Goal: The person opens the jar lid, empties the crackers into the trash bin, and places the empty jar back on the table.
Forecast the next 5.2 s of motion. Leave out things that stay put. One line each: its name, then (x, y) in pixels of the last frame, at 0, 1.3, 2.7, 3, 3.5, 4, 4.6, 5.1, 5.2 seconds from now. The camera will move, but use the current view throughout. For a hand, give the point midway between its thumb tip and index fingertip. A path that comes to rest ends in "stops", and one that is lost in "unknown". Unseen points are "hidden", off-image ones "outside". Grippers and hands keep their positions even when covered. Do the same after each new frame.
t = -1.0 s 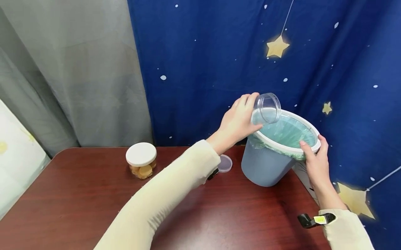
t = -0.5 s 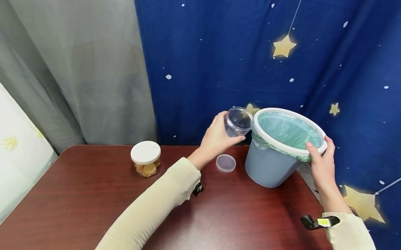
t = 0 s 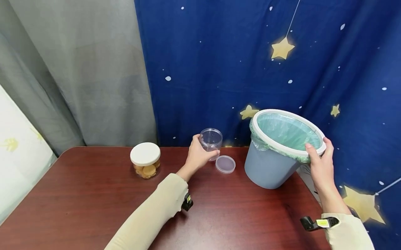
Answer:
small empty clear plastic jar: (211, 144) (207, 152) (204, 151) stops
clear jar of crackers: (147, 167) (147, 167) (147, 167) (147, 167) (147, 166) (147, 166) (163, 172) (181, 177) (183, 178)
white round jar lid: (145, 153) (145, 153) (145, 153) (145, 153) (146, 153) (145, 153) (162, 159) (180, 164) (183, 165)
left hand: (207, 143) (203, 153) (182, 156) (160, 151) (139, 154) (140, 156) (158, 161) (176, 168) (179, 169)

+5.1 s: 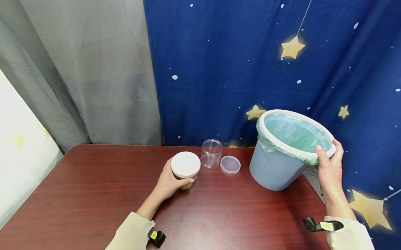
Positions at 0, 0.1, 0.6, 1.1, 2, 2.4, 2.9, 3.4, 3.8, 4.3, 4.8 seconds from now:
clear jar of crackers: (185, 177) (188, 178) (200, 178) stops
white round jar lid: (185, 164) (188, 165) (201, 165) stops
left hand: (181, 168) (184, 169) (196, 169) stops
right hand: (325, 143) (326, 143) (325, 143) (329, 144) (255, 154) (228, 158) (211, 161) (206, 165) (206, 166) (208, 167) (210, 167)

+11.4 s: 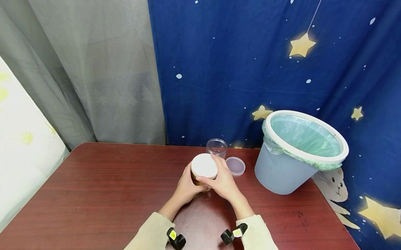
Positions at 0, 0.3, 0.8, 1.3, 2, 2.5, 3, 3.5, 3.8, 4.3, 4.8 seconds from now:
white round jar lid: (205, 166) (205, 166) (206, 166) (206, 166) (205, 166) (205, 165) (215, 163) (232, 173) (233, 178) (231, 183) (232, 182)
right hand: (201, 166) (201, 166) (209, 168) (212, 168) (200, 167) (199, 165) (210, 163) (227, 174) (228, 178) (226, 183) (227, 182)

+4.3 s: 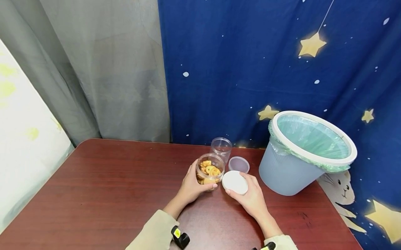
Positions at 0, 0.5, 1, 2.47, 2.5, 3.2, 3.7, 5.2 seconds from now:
right hand: (230, 183) (231, 182) (231, 179) (266, 165) (270, 163) (342, 139) stops

